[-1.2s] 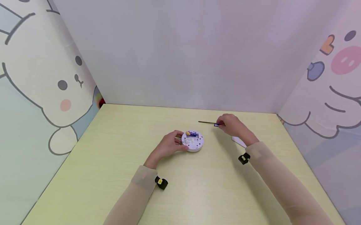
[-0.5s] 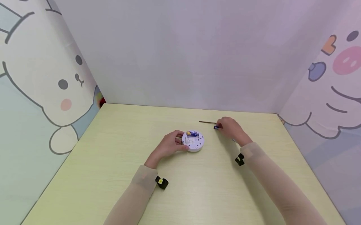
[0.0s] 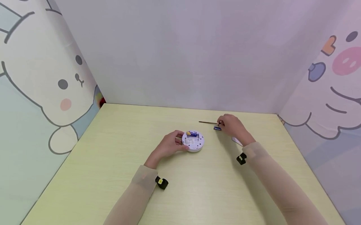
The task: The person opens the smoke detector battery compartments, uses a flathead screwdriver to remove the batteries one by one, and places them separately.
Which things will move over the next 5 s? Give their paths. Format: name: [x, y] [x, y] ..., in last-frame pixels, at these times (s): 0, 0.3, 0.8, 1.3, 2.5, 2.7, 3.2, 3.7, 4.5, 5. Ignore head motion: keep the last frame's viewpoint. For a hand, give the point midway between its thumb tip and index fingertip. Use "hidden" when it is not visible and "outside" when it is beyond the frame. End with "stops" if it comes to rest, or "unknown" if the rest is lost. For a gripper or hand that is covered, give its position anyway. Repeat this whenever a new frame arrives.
blue and gold battery: [192, 134] [192, 134] [192, 134] [192, 134] [193, 133] [193, 133] [196, 129] [212, 124] [218, 128] [217, 128]
right hand: [220, 124] [218, 123] [204, 126] [195, 132] [192, 135] [192, 135] [196, 132] [211, 126] [220, 131] [220, 131]

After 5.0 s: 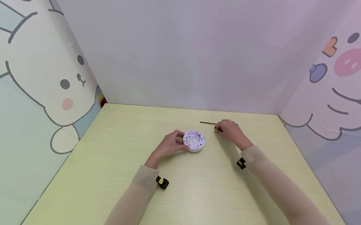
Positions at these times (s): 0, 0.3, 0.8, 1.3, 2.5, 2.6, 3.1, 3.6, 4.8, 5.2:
white plastic cover plate: [243, 142] [243, 142] [243, 142] [243, 142] [241, 140] [241, 140] [240, 140] [229, 128] [210, 129] [211, 129]
right hand: [220, 131] [221, 130] [229, 127] [238, 132] [242, 140] [242, 141] [241, 140] [230, 130] [209, 130] [210, 130]

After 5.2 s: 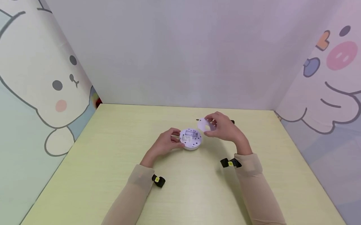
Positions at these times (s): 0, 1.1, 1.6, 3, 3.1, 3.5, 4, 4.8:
white plastic cover plate: [206, 126] [208, 125] [208, 125] [206, 124] [204, 125] [198, 130] [194, 134] [193, 137]
right hand: [206, 127] [207, 127] [207, 127] [204, 125] [203, 126] [196, 130] [192, 135] [191, 138]

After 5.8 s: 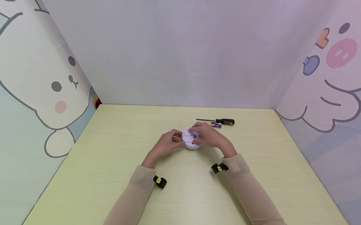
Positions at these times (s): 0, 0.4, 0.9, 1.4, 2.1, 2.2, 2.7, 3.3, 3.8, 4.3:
right hand: [191, 137] [191, 137] [198, 136] [198, 140] stops

